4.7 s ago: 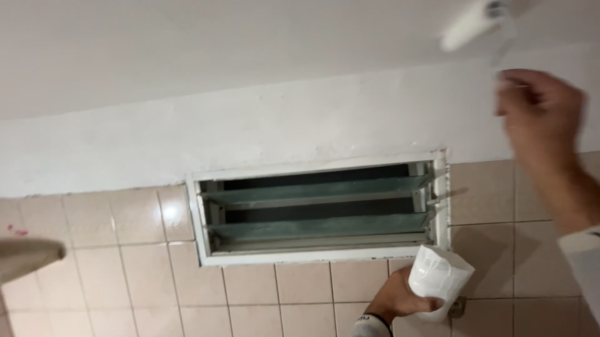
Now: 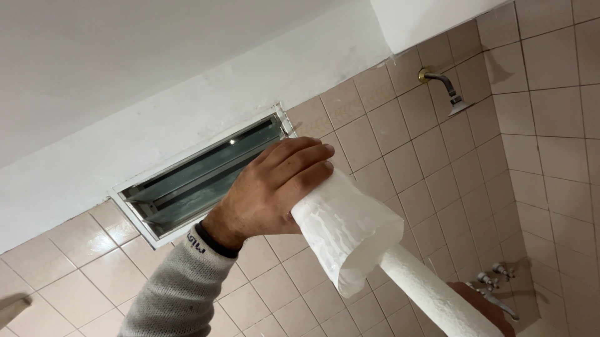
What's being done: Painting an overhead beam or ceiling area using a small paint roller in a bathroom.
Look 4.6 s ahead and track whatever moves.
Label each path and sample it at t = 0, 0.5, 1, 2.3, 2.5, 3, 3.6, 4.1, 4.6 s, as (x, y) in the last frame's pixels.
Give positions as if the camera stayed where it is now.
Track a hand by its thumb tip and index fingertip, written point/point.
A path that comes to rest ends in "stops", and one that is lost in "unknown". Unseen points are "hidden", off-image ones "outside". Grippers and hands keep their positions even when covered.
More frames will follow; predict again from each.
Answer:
small paint roller with black handle: hidden hidden (421, 258) (408, 259) (411, 259) (401, 264) (391, 293) (368, 297) (360, 310)
white plastic paint cup: (345, 227) (349, 227) (360, 230) (370, 245) (374, 246) (368, 238) (359, 252) (354, 257) (354, 263)
left hand: (332, 217)/(330, 166) (337, 217)/(334, 159) (343, 217)/(344, 157) (352, 221)/(350, 169) (358, 215)/(350, 170) (356, 224)/(338, 176) (348, 231)/(331, 193) (343, 243)/(327, 202) (345, 246)/(330, 208)

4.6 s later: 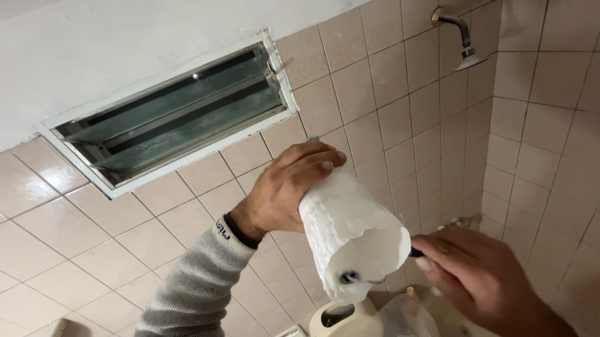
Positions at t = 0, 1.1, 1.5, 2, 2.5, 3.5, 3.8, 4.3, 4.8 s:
small paint roller with black handle: (350, 276) (395, 254) (396, 241) (392, 234) (387, 203) (357, 188) (348, 179) (333, 155) (325, 19)
white plastic paint cup: (352, 232) (374, 223) (394, 215) (403, 221) (361, 187) (344, 212) (346, 204) (334, 183) (303, 150)
left hand: (340, 212)/(329, 170) (355, 194)/(353, 145) (372, 187)/(380, 124) (379, 195)/(396, 122) (346, 199)/(326, 137) (352, 225)/(326, 205) (356, 217)/(329, 200) (341, 198)/(321, 180) (304, 166)/(300, 148)
right hand: (418, 263)/(413, 238) (443, 233)/(443, 212) (455, 219)/(454, 201) (441, 224)/(430, 205) (391, 253)/(381, 249) (397, 219)/(383, 225) (391, 209)/(373, 213) (371, 183)/(354, 188) (347, 49)/(347, 55)

